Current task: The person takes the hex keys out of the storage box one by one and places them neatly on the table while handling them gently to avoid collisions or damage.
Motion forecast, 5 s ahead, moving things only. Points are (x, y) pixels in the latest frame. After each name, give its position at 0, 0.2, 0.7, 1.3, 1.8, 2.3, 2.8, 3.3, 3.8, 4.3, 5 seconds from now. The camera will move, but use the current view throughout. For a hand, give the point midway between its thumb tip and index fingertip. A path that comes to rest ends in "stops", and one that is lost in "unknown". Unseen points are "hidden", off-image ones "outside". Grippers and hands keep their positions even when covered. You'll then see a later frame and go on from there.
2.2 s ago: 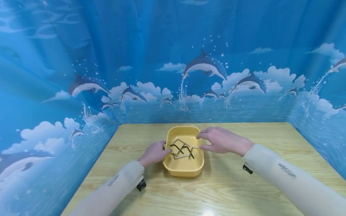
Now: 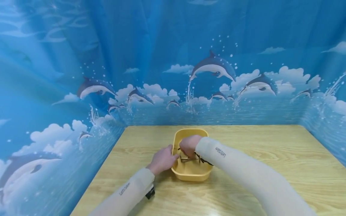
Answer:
silver hex key: hidden hidden hidden (203, 146) (219, 148) (225, 154) (223, 158) (219, 156) stops
right hand: (192, 155) (191, 155) (188, 149) (197, 144) (213, 144) (222, 149) (221, 151) (219, 150) stops

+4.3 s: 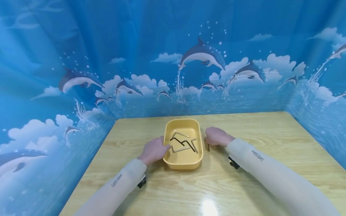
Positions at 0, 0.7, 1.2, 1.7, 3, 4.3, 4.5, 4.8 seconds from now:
right hand: (208, 141) (207, 141) (207, 141) (208, 141) (182, 139) (178, 150) (180, 150) (181, 149)

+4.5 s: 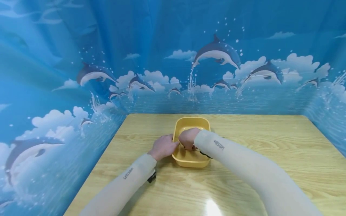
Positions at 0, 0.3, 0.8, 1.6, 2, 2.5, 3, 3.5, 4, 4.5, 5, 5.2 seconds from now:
silver hex key: hidden hidden (189, 140) (214, 137) (226, 138) (233, 142) (233, 146) (231, 146) (229, 146) stops
left hand: (176, 142) (176, 142) (175, 139) (175, 138) (175, 136) stops
right hand: (190, 149) (191, 147) (191, 142) (212, 136) (225, 137) (232, 140) (231, 144) (229, 142) stops

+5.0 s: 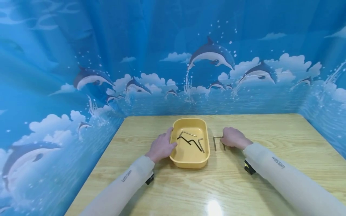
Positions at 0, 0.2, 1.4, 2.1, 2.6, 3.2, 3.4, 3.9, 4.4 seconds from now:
right hand: (224, 141) (224, 141) (212, 132) (188, 136) (185, 136) (179, 136) (180, 138) (180, 138) (190, 138)

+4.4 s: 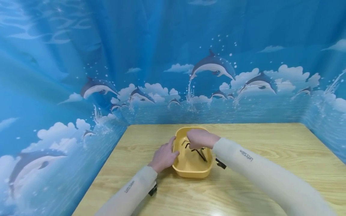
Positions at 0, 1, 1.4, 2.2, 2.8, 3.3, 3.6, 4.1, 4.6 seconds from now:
black hex key: (191, 145) (225, 146) (238, 151) (246, 153) (243, 156) (242, 155) (240, 154) (236, 152) (235, 151)
right hand: (192, 146) (224, 146) (236, 149) (243, 152) (242, 153) (244, 155) (241, 154) (238, 152) (237, 151)

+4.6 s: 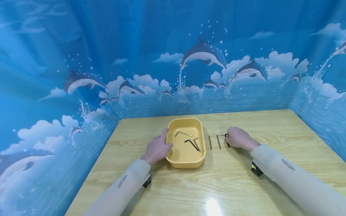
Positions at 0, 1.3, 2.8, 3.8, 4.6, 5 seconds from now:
silver hex key: (183, 133) (183, 133) (179, 132) (181, 133) (185, 130) (189, 128)
right hand: (229, 141) (211, 132) (182, 132) (186, 135) (189, 132) (196, 130)

